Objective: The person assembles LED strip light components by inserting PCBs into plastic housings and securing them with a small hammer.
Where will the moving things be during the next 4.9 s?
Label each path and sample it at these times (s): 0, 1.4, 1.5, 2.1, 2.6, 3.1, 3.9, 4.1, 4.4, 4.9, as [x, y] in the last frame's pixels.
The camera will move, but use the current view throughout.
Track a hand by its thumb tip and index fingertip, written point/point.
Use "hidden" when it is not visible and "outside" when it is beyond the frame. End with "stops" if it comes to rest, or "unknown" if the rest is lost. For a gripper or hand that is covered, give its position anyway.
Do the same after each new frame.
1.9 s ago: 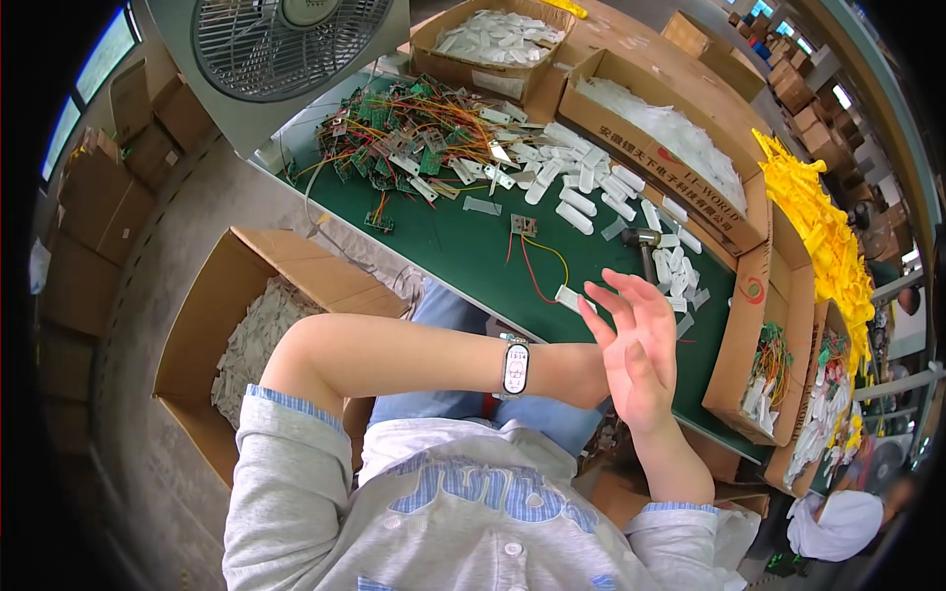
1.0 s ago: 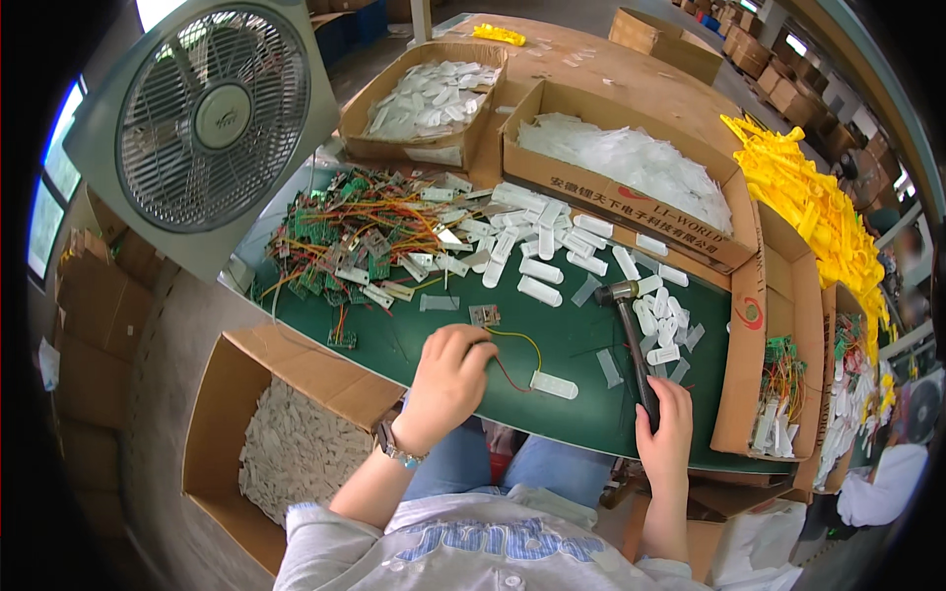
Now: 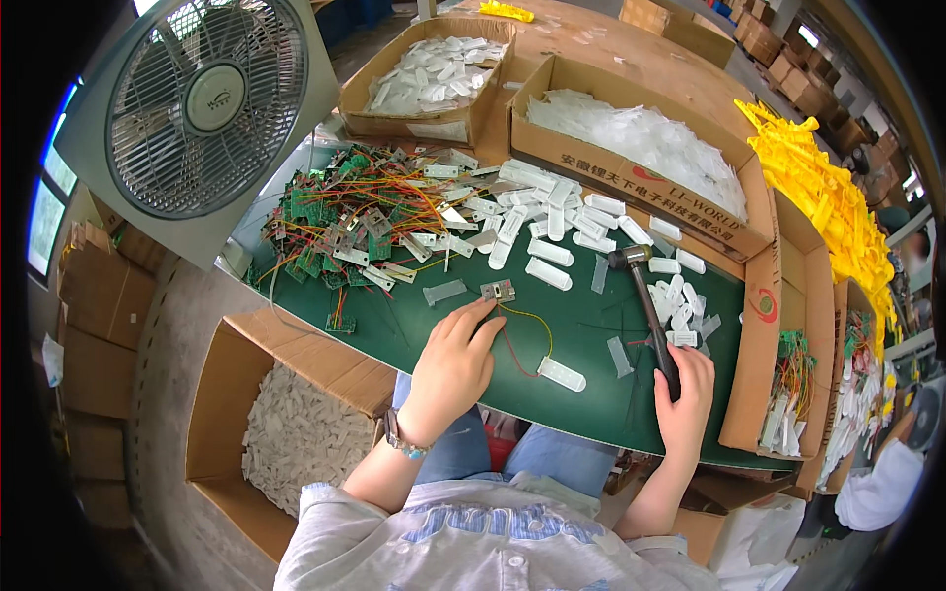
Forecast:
assembled LED module with wires: [562, 374] [562, 374] [562, 374] [562, 374] [562, 374] [562, 374] [562, 374] [566, 363] [582, 351] [843, 391]
LED board wired to green PCB: hidden hidden hidden hidden hidden [428, 14] [489, 326] [494, 340] [506, 348] [496, 348]
left hand: [482, 348]/[499, 319] [583, 341]/[613, 302] [584, 380]/[614, 341] [443, 156]/[446, 153] [432, 107]/[428, 108] outside [477, 326]/[482, 314] [480, 341]/[488, 329] [493, 348]/[501, 336] [490, 348]/[492, 339]
right hand: [659, 374]/[672, 348] [658, 370]/[674, 341] [657, 376]/[671, 347] [571, 382]/[572, 354] [566, 383]/[566, 357] [579, 377]/[583, 348] [561, 399]/[555, 386] [569, 390]/[566, 375] [593, 367]/[591, 342] [832, 413]/[842, 404]

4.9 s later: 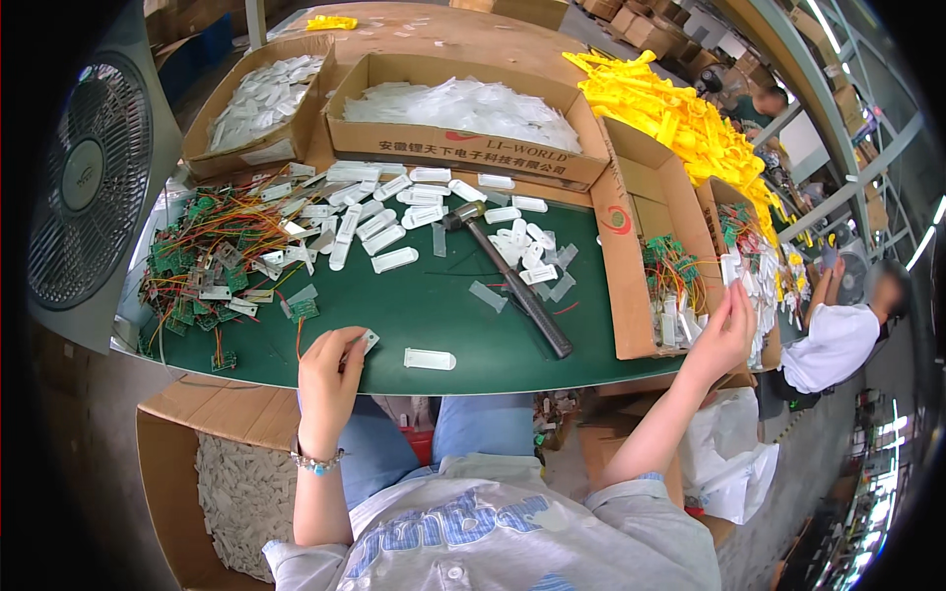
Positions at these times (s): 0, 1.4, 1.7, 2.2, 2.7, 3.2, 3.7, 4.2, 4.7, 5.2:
LED board wired to green PCB: [365, 341] [430, 347] [423, 347] stops
left hand: [359, 343]/[359, 334] [426, 346]/[420, 338] [398, 363]/[399, 351] [393, 361]/[400, 343] [396, 362]/[400, 350] [399, 360]/[400, 352] [404, 369]/[401, 361] [399, 379]/[403, 361] [402, 367]/[412, 340] [412, 369]/[419, 342]
right hand: [730, 294]/[737, 282] [453, 359]/[434, 337] [459, 369]/[435, 348] [451, 368]/[436, 346] [451, 370]/[439, 346] [451, 369]/[436, 349] [456, 367]/[433, 352] [460, 362]/[436, 350] [451, 369]/[435, 352] [449, 366]/[431, 352]

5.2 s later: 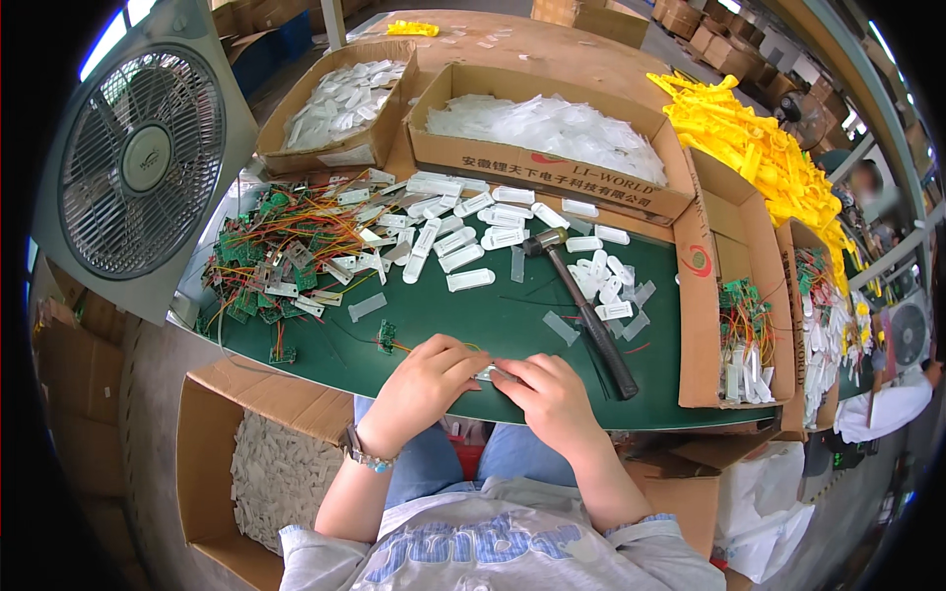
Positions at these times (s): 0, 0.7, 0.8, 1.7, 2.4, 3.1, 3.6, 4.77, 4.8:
small black-handled hammer: [582, 306] [582, 306] [582, 306] [582, 306] [582, 306] [582, 306] [582, 306] [673, 380] [662, 386]
white plastic housing: [488, 372] [507, 372] [505, 372] [500, 373] [490, 371] [490, 371] [501, 365] stops
clear plastic cover: hidden hidden hidden [514, 360] [491, 370] [491, 370] [502, 365] stops
white plastic housing: hidden [629, 266] [639, 263] [657, 331] stops
right hand: [512, 391]/[496, 376] [632, 275]/[641, 251] [642, 268]/[647, 256] [540, 375]/[527, 358] [518, 389]/[498, 370] [509, 387]/[497, 366] [453, 572]/[438, 578] [632, 445]/[642, 437] [633, 449]/[644, 441]

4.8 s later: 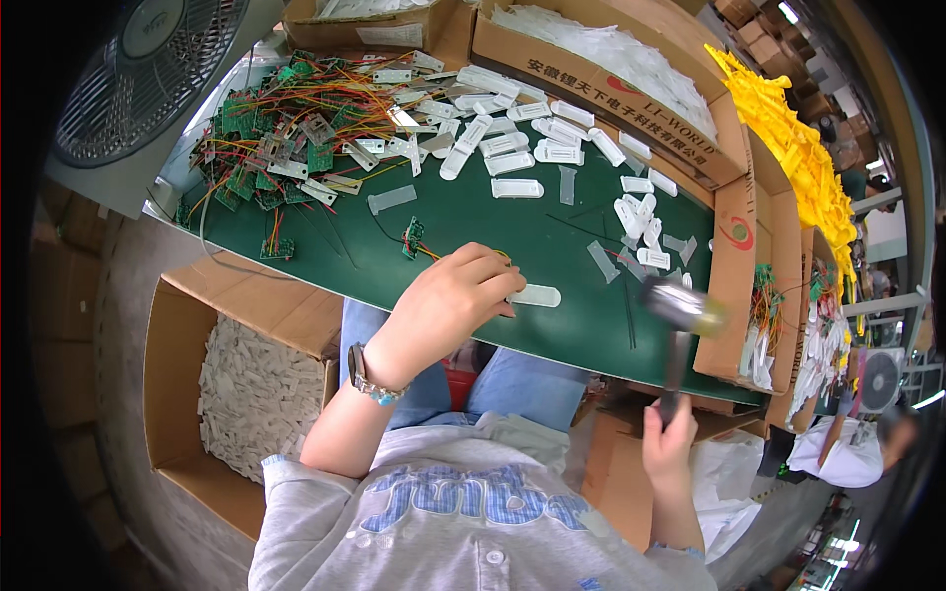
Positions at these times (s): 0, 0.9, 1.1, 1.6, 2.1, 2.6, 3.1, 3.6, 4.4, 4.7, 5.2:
small black-handled hammer: [678, 347] [600, 334] [623, 316] [616, 260] [621, 273] [626, 287] stops
white plastic housing: [535, 295] [534, 295] [534, 295] [531, 294] [595, 231] [749, 343] hidden hidden hidden hidden hidden
LED board wired to green PCB: [532, 294] [529, 294] [529, 295] [527, 294] [590, 232] [749, 339] hidden hidden hidden hidden hidden
clear plastic cover: [537, 295] [535, 295] [535, 295] [533, 295] [595, 231] [749, 343] hidden hidden hidden hidden hidden
white plastic housing: hidden hidden hidden hidden hidden hidden hidden [547, 132] [524, 272] stops
LED board wired to green PCB: hidden hidden hidden hidden hidden hidden hidden hidden hidden outside [527, 239]
left hand: [508, 316]/[514, 288] [512, 313]/[506, 265] [511, 316]/[508, 266] [502, 311]/[515, 283] [459, 294]/[468, 283] [456, 278]/[479, 263] outside outside [409, 148]/[418, 141] outside [504, 234]/[521, 218]
right hand: [643, 404]/[653, 398] [612, 397]/[624, 386] [627, 389]/[638, 381] [632, 323]/[642, 297] [609, 264]/[628, 235] [755, 352]/[758, 339] [617, 231]/[618, 216] [558, 156]/[537, 132] [547, 298]/[534, 274] [537, 297]/[529, 271] [539, 299]/[536, 263]

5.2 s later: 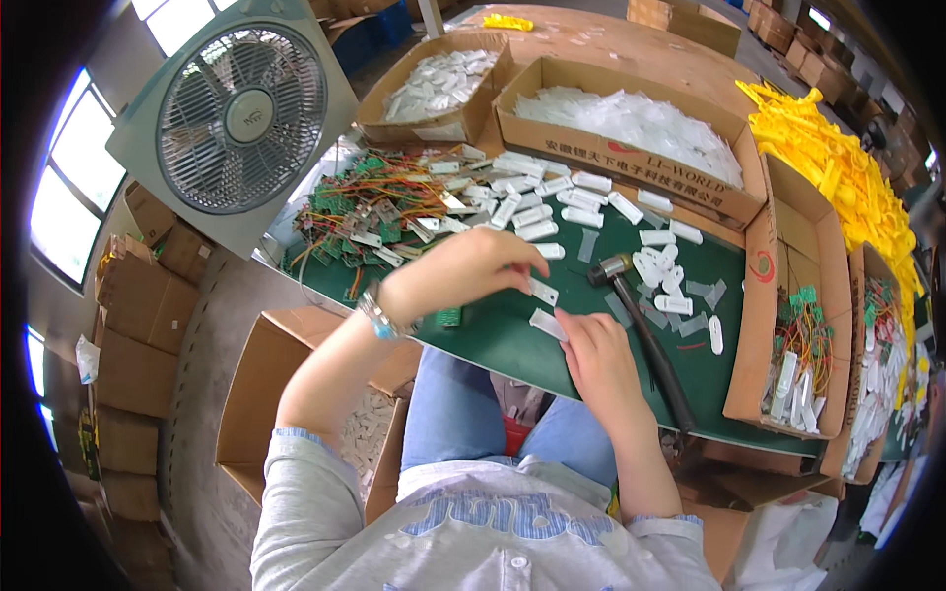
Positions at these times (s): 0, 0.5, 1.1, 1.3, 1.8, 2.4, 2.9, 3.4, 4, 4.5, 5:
LED board wired to green PCB: [542, 291] [542, 280] [561, 332] [555, 331] stops
left hand: [522, 288]/[537, 274] [514, 277]/[525, 268] [542, 328]/[545, 318] [538, 331]/[544, 316] [485, 317]/[493, 301] [516, 337]/[526, 322] [520, 346]/[523, 339] [513, 358]/[523, 343] [517, 345]/[528, 315] [528, 347]/[543, 314] [535, 345]/[550, 309]
right hand: [568, 347]/[560, 314] [570, 347]/[574, 293] [574, 348]/[564, 311] [573, 353]/[560, 328] [574, 363]/[557, 339] stops

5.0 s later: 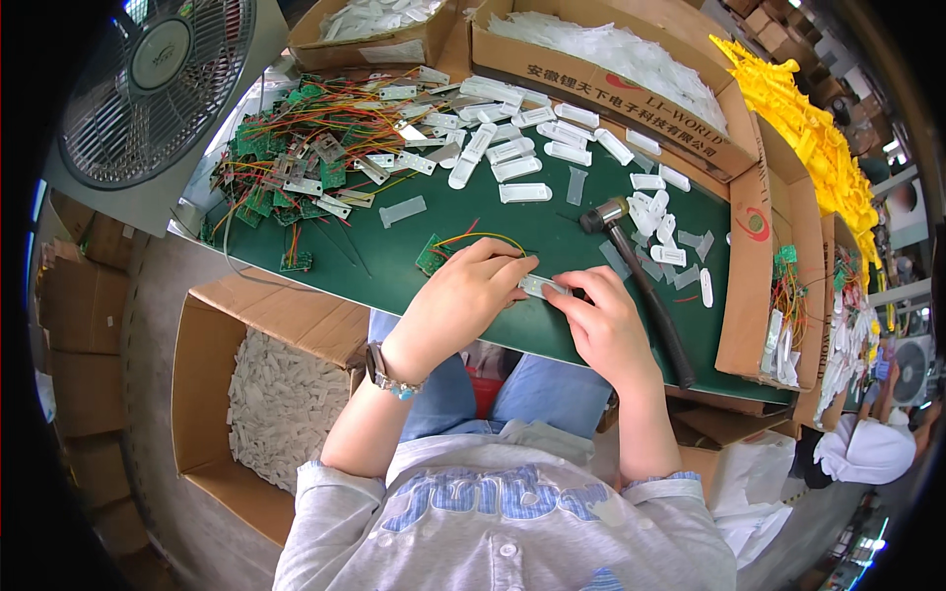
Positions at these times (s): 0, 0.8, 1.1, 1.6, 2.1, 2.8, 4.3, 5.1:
clear plastic cover: hidden [643, 143] [656, 158] [623, 279] [685, 207] stops
clear plastic cover: hidden hidden hidden hidden hidden [614, 304] [543, 291] [538, 290]
right hand: [568, 313]/[548, 292] [642, 166]/[646, 153] [654, 177]/[659, 151] [636, 274]/[644, 267] [693, 255]/[692, 229] [632, 323]/[625, 312] [562, 314]/[543, 291] [552, 315]/[544, 293]

